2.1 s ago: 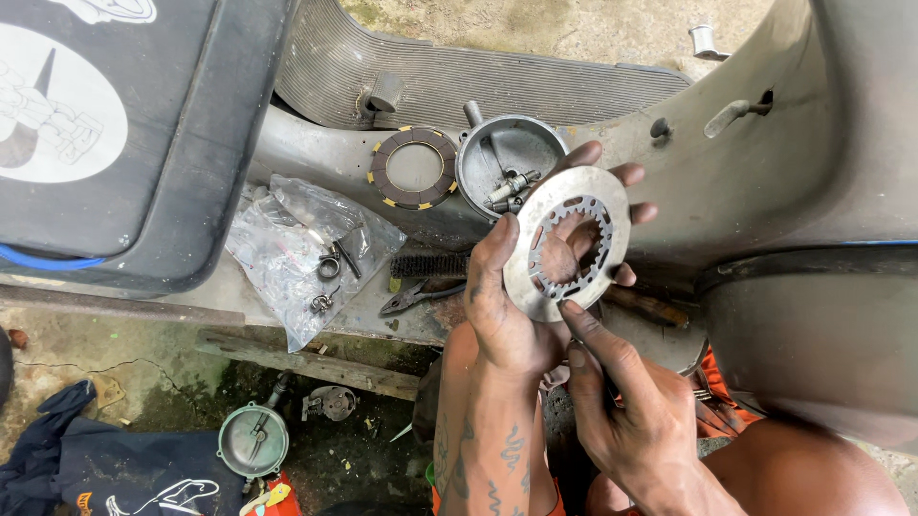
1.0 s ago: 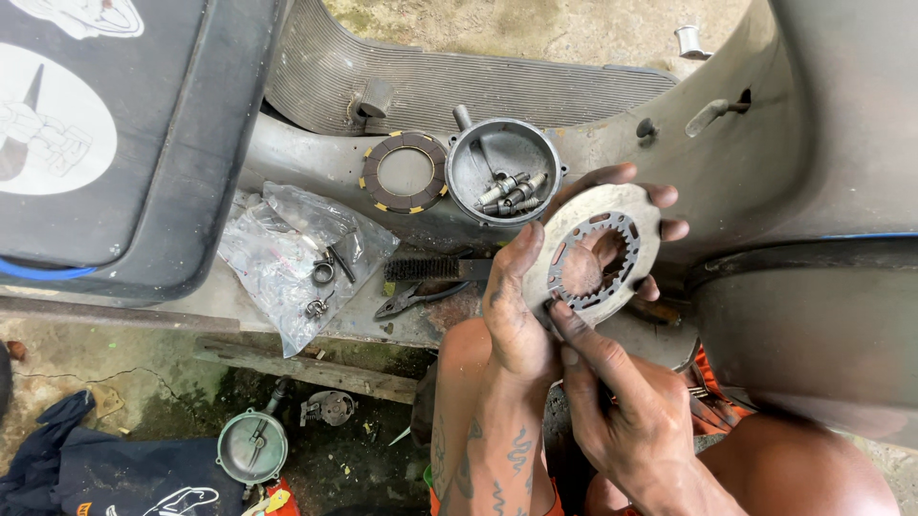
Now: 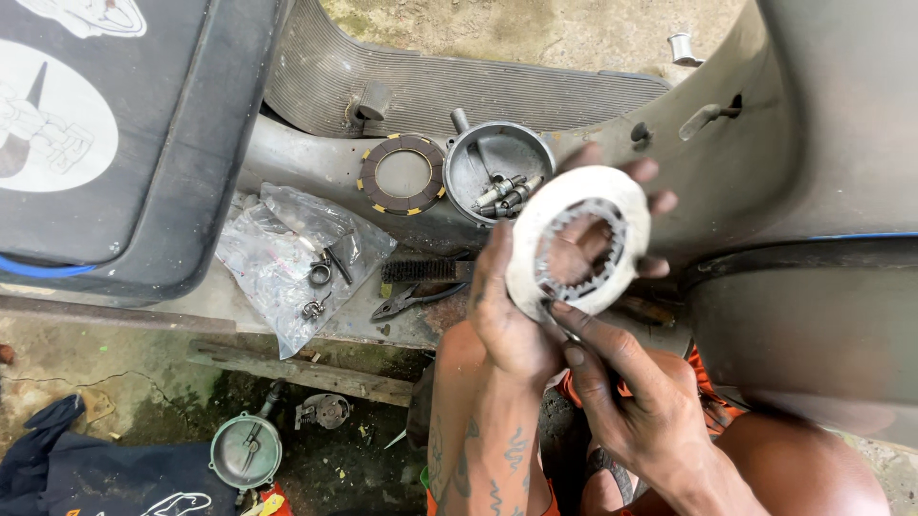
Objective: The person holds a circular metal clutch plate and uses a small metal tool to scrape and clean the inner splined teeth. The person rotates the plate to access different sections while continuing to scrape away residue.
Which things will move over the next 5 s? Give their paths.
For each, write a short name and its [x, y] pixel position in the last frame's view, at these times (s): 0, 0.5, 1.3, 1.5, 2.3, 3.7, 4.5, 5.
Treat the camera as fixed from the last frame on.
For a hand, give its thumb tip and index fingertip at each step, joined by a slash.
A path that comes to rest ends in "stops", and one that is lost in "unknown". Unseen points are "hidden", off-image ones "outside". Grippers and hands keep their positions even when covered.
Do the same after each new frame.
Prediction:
round metal clutch plate: [578, 245] [553, 259] [599, 291] [605, 293] [537, 255] [587, 261] [555, 248] [560, 246]
small metal scraping tool: [565, 331] [565, 331] [582, 355] [575, 353] [570, 386] [690, 289] [573, 327] [572, 324]
left hand: [509, 234]/[553, 202] [485, 272]/[557, 185] [564, 338]/[640, 247] [567, 334]/[648, 249] [449, 301]/[531, 196] [485, 246]/[611, 162] [470, 261]/[554, 162] [487, 263]/[563, 164]
right hand: [573, 356]/[562, 310] [576, 358]/[574, 315] [586, 370]/[577, 346] [587, 367]/[566, 361] [598, 405]/[585, 416] [663, 298]/[664, 287] [579, 344]/[579, 311] [579, 338]/[575, 310]

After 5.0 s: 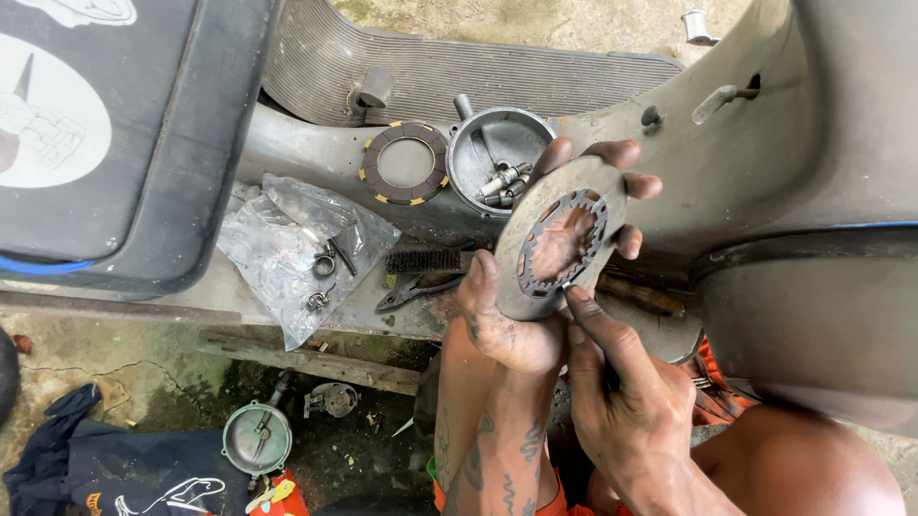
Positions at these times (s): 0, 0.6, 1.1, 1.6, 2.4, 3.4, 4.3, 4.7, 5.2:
round metal clutch plate: [561, 239] [554, 243] [556, 242] [561, 243] [552, 245] [547, 249] [552, 254] [539, 259] [540, 271]
left hand: [483, 258]/[563, 152] [482, 261]/[567, 154] [481, 257]/[569, 153] [482, 252]/[573, 153] [470, 262]/[558, 154] [454, 268]/[539, 163] [461, 278]/[535, 173] [436, 290]/[513, 194] [451, 302]/[513, 214]

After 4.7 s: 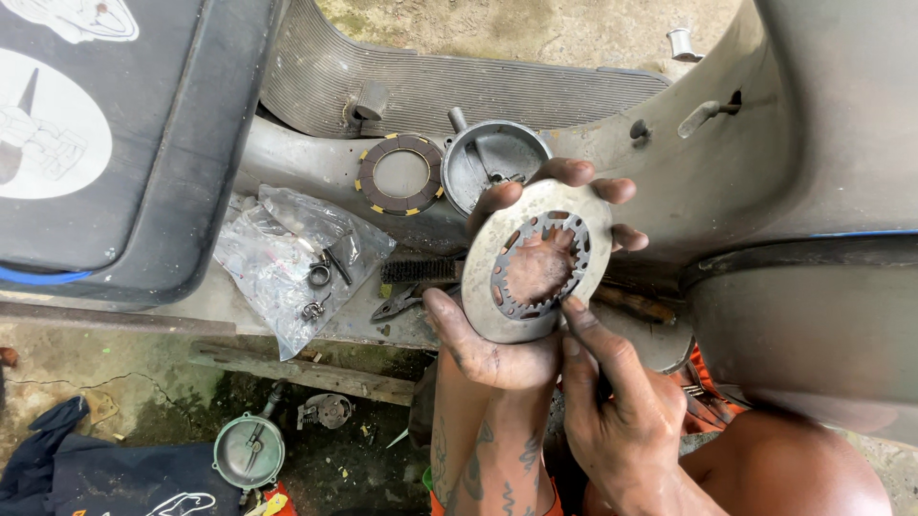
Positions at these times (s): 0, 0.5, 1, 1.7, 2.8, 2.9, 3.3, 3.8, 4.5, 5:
round metal clutch plate: [538, 262] [539, 274] [541, 271] [549, 281] [554, 272] [560, 274] [522, 258] [535, 254] [520, 260] [547, 275]
small metal scraping tool: [569, 330] [572, 328] [577, 327] [585, 318] [577, 325] [591, 307] [552, 337] [564, 342] [570, 325] [574, 321]
left hand: [438, 293]/[513, 199] [453, 305]/[513, 219] [454, 301]/[513, 216] [466, 320]/[519, 228] [479, 314]/[530, 216] [483, 318]/[535, 219] [443, 291]/[495, 196] [441, 262]/[524, 173] [429, 293]/[495, 188] [476, 322]/[540, 218]
right hand: [580, 338]/[579, 308] [581, 338]/[578, 312] [584, 341]/[586, 311] [593, 340]/[591, 307] [590, 334]/[591, 304] [594, 330]/[595, 298] [570, 353]/[569, 317] [564, 365]/[602, 273] [577, 349]/[579, 302] [583, 344]/[580, 307]

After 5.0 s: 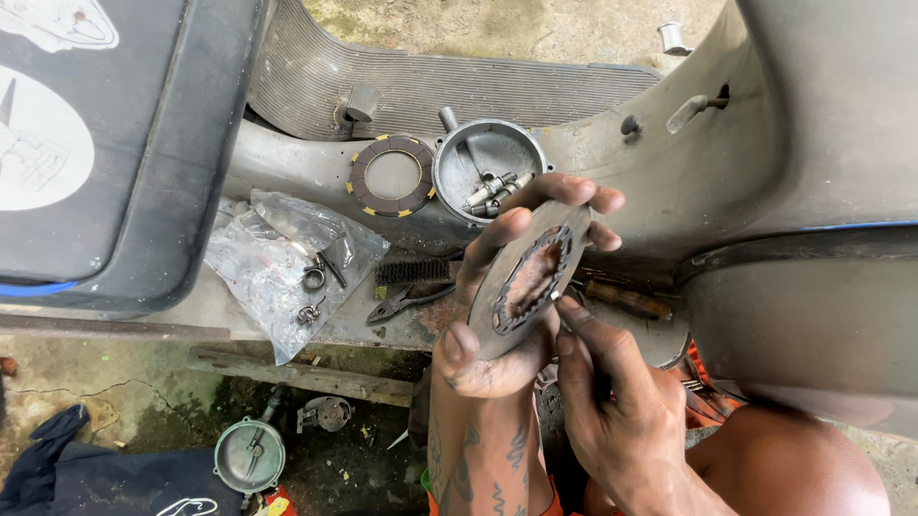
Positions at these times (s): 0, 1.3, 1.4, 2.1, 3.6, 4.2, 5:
round metal clutch plate: [529, 280] [524, 276] [530, 272] [532, 251] [527, 263] [529, 271] [524, 272]
small metal scraping tool: [565, 322] [561, 313] [574, 302] [543, 368] [560, 330] stops
left hand: [460, 328]/[521, 223] [452, 317]/[504, 215] [454, 310]/[510, 208] [441, 250]/[523, 153] [451, 292]/[510, 184] [448, 303]/[507, 199] [446, 308]/[505, 205]
right hand: [574, 346]/[571, 308] [571, 331]/[574, 303] [581, 320]/[584, 289] [534, 388]/[564, 285] [570, 341]/[568, 312] stops

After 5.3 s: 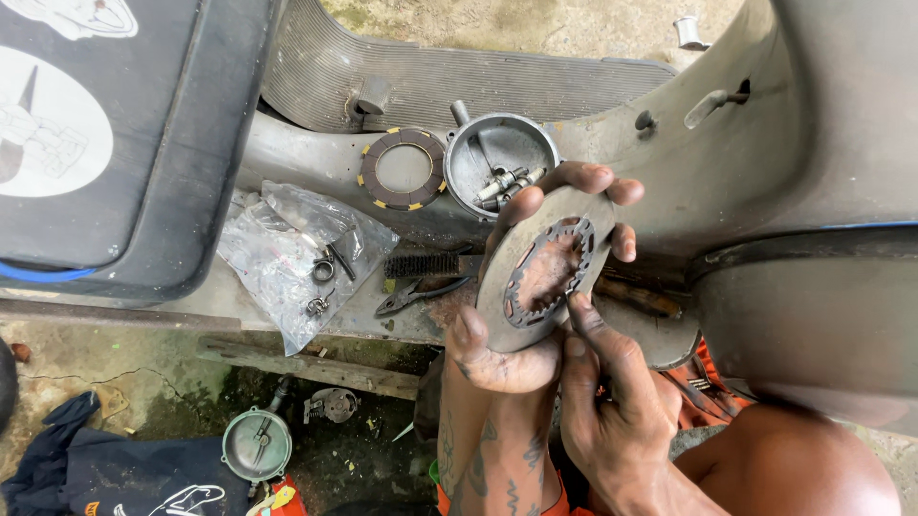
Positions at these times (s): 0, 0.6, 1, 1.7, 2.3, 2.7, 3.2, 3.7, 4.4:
round metal clutch plate: [546, 269] [553, 274] [528, 242] [556, 249] [556, 250] [562, 257] [553, 244] [569, 248] [553, 260]
small metal scraping tool: [574, 327] [575, 328] [615, 309] [580, 317] [581, 316] [583, 319] [587, 337] [566, 366] [568, 344]
left hand: [469, 312]/[530, 204] [477, 316]/[545, 206] [444, 264]/[519, 141] [470, 261]/[568, 163] [476, 273]/[561, 165] [481, 273]/[568, 167] [457, 254]/[547, 146] [501, 283]/[483, 198] [463, 282]/[538, 178]
right hand: [583, 341]/[581, 312] [588, 340]/[584, 307] [617, 339]/[627, 292] [589, 332]/[588, 297] [593, 325]/[595, 294] [592, 330]/[594, 301] [598, 364]/[632, 289] [573, 394]/[562, 328] [574, 365]/[578, 326]

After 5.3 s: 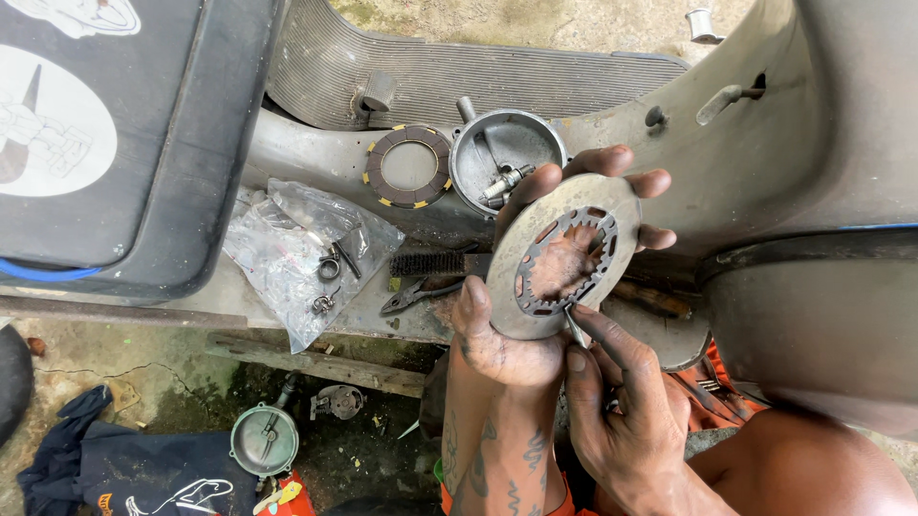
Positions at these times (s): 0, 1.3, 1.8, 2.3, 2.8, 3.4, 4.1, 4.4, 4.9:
round metal clutch plate: [564, 258] [589, 238] [602, 230] [608, 250] [618, 254] [614, 260] [613, 251] [577, 236] [642, 256]
small metal scraping tool: [578, 333] [618, 335] [605, 325] [597, 326] [590, 317] [592, 321] [613, 298] [647, 323] [621, 317]
left hand: [474, 281]/[547, 179] [472, 238]/[573, 133] [500, 210]/[632, 143] [530, 216]/[621, 194] [553, 217]/[653, 201] [557, 222]/[663, 185] [533, 235]/[630, 181] [470, 232]/[586, 135] [559, 286]/[667, 197]
right hand: [582, 353]/[589, 314] [624, 365]/[621, 297] [610, 356]/[604, 291] [601, 349]/[601, 303] [606, 335]/[600, 300] [607, 332]/[601, 301] [624, 326]/[623, 281] [651, 357]/[675, 284] [624, 350]/[639, 314]

